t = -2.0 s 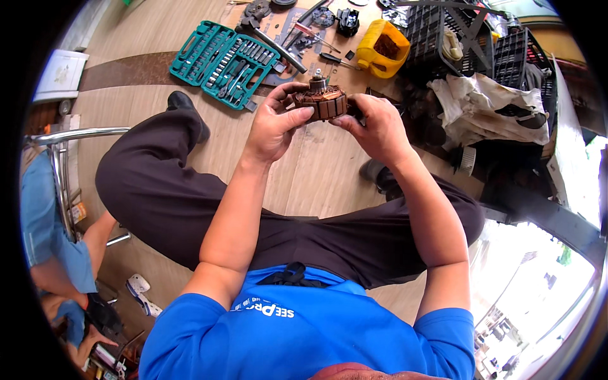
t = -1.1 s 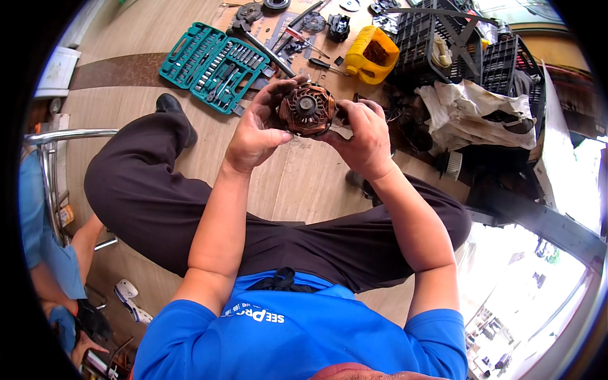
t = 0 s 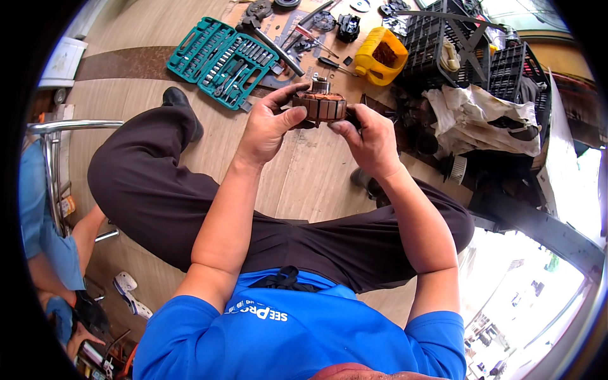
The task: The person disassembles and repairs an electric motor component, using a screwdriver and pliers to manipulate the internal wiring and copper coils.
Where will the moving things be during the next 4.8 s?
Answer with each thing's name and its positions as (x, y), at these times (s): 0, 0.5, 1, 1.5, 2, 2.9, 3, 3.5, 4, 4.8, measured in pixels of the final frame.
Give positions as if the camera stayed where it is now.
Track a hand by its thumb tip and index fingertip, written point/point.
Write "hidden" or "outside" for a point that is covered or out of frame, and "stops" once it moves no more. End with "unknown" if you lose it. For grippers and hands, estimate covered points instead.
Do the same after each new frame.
left hand: (302, 110)/(308, 87) (297, 100)/(312, 94) (310, 112)/(314, 95) (310, 113)/(311, 93) (314, 107)/(316, 98) (311, 105)/(316, 99) (310, 105)/(316, 100) (309, 103)/(318, 103) (310, 105)/(317, 100) (314, 116)/(312, 86)
right hand: (335, 124)/(346, 115) (333, 119)/(352, 125) (336, 115)/(352, 122) (340, 115)/(354, 123) (343, 112)/(350, 124) (342, 111)/(350, 124) (343, 111)/(351, 124) (344, 109)/(349, 123) (344, 109)/(348, 122) (341, 122)/(350, 123)

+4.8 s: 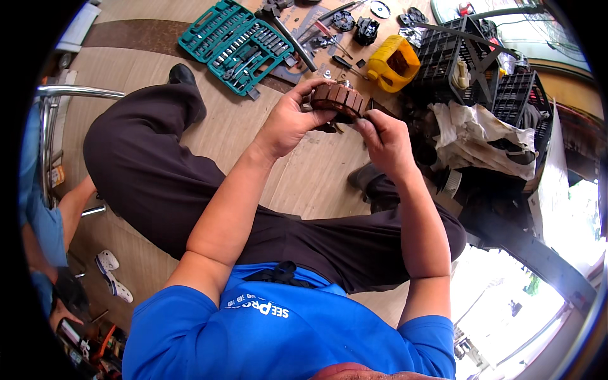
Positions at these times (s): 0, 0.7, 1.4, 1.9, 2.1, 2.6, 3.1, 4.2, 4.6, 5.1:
copper-wound motor armature: (337, 101) (345, 111) (345, 106) (343, 108) (344, 108) (349, 108) (342, 109) (331, 106) (327, 110) (332, 105)
left hand: (332, 113)/(334, 83) (339, 124)/(342, 91) (338, 115)/(336, 88) (334, 106)/(338, 91) (334, 105)/(337, 93) (330, 103)/(333, 94) (324, 96)/(330, 90) (307, 115)/(329, 89) (305, 139)/(320, 71) (313, 120)/(324, 74)
right hand: (357, 122)/(365, 125) (341, 137)/(360, 98) (355, 116)/(356, 120) (360, 110)/(354, 123) (364, 108)/(353, 120) (376, 103)/(352, 112) (379, 102)/(350, 117) (337, 141)/(357, 111) (335, 147)/(355, 113) (338, 139)/(356, 110)

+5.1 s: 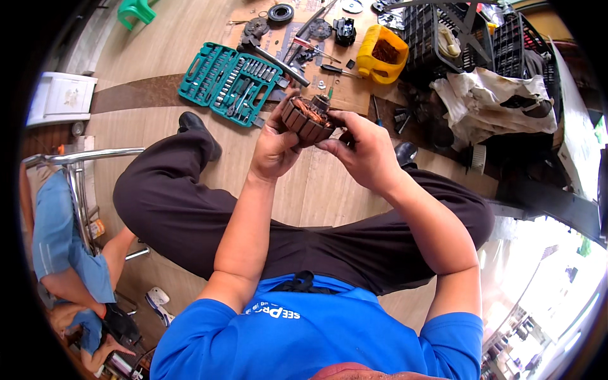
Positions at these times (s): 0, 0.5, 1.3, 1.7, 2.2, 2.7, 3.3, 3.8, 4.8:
copper-wound motor armature: (309, 118) (313, 111) (322, 111) (323, 116) (323, 107) (320, 113) (324, 101) (314, 110) (297, 110)
pliers with yellowish handles: hidden (368, 102) (368, 102) (368, 102) hidden hidden hidden hidden (349, 121)
left hand: (294, 137)/(297, 91) (298, 118)/(302, 93) (306, 111)/(308, 97) (309, 111)/(308, 100) (312, 115)/(306, 90) (301, 133)/(301, 88) (301, 120)/(307, 90) (302, 115)/(306, 99) (284, 112)/(290, 107)
right hand: (324, 147)/(333, 116) (328, 134)/(331, 118) (336, 121)/(333, 115) (339, 116)/(329, 111) (339, 121)/(334, 98) (336, 143)/(340, 103) (338, 130)/(344, 95) (331, 137)/(330, 104) (361, 137)/(362, 131)

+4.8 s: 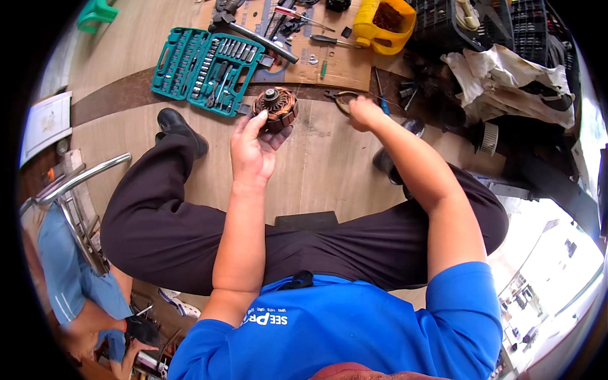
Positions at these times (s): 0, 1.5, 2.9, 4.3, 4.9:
copper-wound motor armature: (275, 107) (263, 111) (266, 114) (269, 116) (253, 118)
pliers with yellowish handles: (342, 98) (351, 101) (310, 130) (311, 128) (340, 123)
left hand: (260, 114)/(267, 104) (257, 123)/(246, 102) (273, 133)/(248, 103) (264, 133)/(256, 105) (250, 135)/(243, 106)
right hand: (356, 116)/(357, 108) (379, 130)/(345, 116) (333, 141)/(330, 121) (328, 138)/(336, 130) (335, 129)/(351, 124)

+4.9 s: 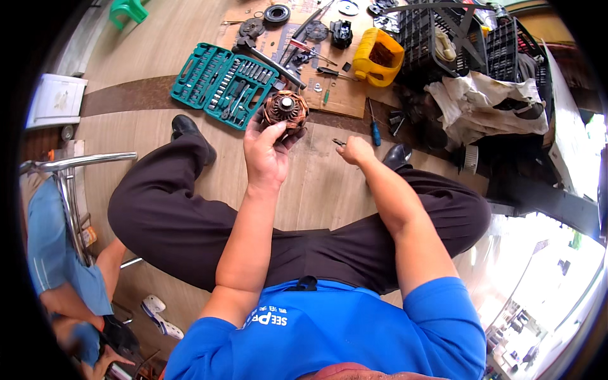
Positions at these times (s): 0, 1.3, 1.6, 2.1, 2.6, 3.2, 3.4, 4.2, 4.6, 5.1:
copper-wound motor armature: (285, 111) (280, 112) (284, 116) (294, 120) (273, 126) (287, 147) (286, 154) (291, 154) (289, 145) (285, 135)
left hand: (282, 123)/(277, 102) (285, 123)/(268, 101) (278, 121)/(280, 100) (268, 117)/(289, 105) (258, 119)/(288, 111) (266, 125)/(287, 114) (267, 132)/(288, 121) (272, 136)/(294, 122) (273, 127)/(291, 114) (269, 121)/(280, 107)
right hand: (337, 149)/(351, 147) (309, 122)/(313, 122) (328, 114)/(335, 113) (332, 106)/(325, 107) (326, 122)/(324, 119) (326, 153)/(331, 139) (322, 160)/(324, 152) (330, 156)/(331, 150) (338, 172)/(337, 165) (338, 192)/(334, 188)

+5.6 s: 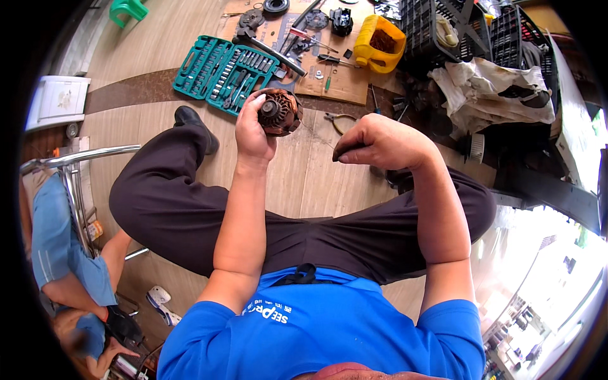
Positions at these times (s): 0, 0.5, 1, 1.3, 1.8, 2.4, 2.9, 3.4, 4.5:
copper-wound motor armature: (278, 112) (273, 115) (270, 114) (268, 115) (278, 127) (270, 114) (276, 126) (255, 104) (276, 124)
left hand: (259, 99)/(272, 90) (250, 98)/(272, 90) (246, 99)/(266, 89) (245, 99)/(260, 90) (266, 108)/(284, 98) (254, 98)/(264, 91) (269, 107)/(281, 101) (235, 95)/(247, 88) (258, 106)/(275, 93)
right hand: (345, 162)/(340, 156) (375, 119)/(369, 120) (323, 132)/(336, 134) (339, 106)/(347, 112) (310, 134)/(308, 142) (326, 167)/(325, 165) (373, 85)/(379, 90) (419, 161)/(419, 156) (302, 129)/(298, 136)

